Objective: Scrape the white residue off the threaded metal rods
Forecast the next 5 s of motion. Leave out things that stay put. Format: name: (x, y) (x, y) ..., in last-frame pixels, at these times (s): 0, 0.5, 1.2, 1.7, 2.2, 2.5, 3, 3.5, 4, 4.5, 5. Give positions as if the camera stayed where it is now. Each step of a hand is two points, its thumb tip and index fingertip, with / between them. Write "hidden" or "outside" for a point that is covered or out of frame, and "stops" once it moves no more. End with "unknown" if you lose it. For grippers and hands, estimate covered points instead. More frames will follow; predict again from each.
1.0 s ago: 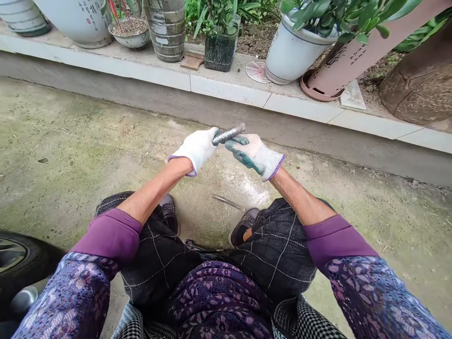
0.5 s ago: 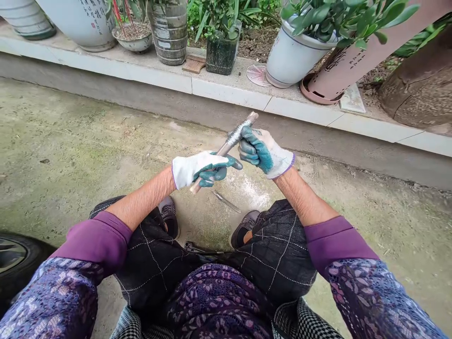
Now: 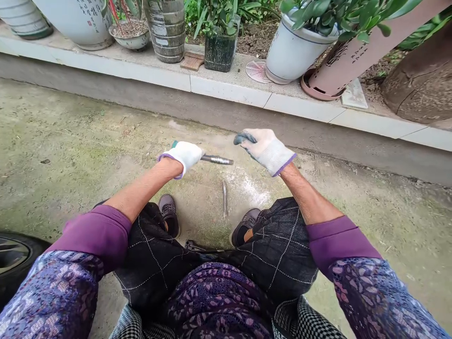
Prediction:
long rod with shiny threaded section: (208, 158) (200, 129) (211, 127) (221, 153) (209, 152) (218, 150) (216, 126) (216, 164) (195, 136) (224, 148) (207, 159)
left hand: (194, 159)/(196, 159) (192, 134)/(193, 133) (204, 135)/(205, 132) (206, 153)/(212, 152) (193, 153)/(197, 151) (202, 150)/(209, 150) (210, 140)/(212, 137) (201, 164)/(203, 166) (185, 140)/(187, 142) (213, 155)/(215, 156) (191, 159)/(196, 157)
right hand: (242, 142)/(236, 144) (215, 166)/(213, 171) (226, 156)/(221, 160) (243, 144)/(237, 145) (230, 153)/(225, 156) (245, 142)/(236, 144) (234, 148)/(227, 150) (249, 137)/(242, 139) (220, 168)/(214, 171) (241, 151)/(237, 152) (234, 145)/(227, 145)

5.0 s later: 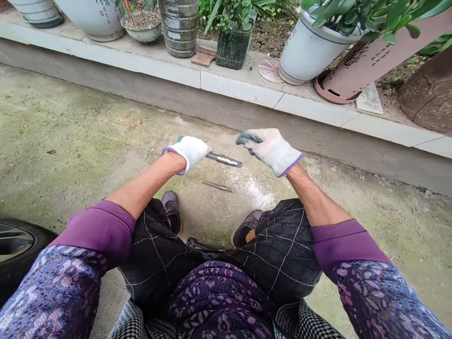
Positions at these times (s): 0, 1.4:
long rod with shiny threaded section: (214, 157) (206, 146)
right hand: (244, 144)/(236, 145) (234, 160)/(231, 163)

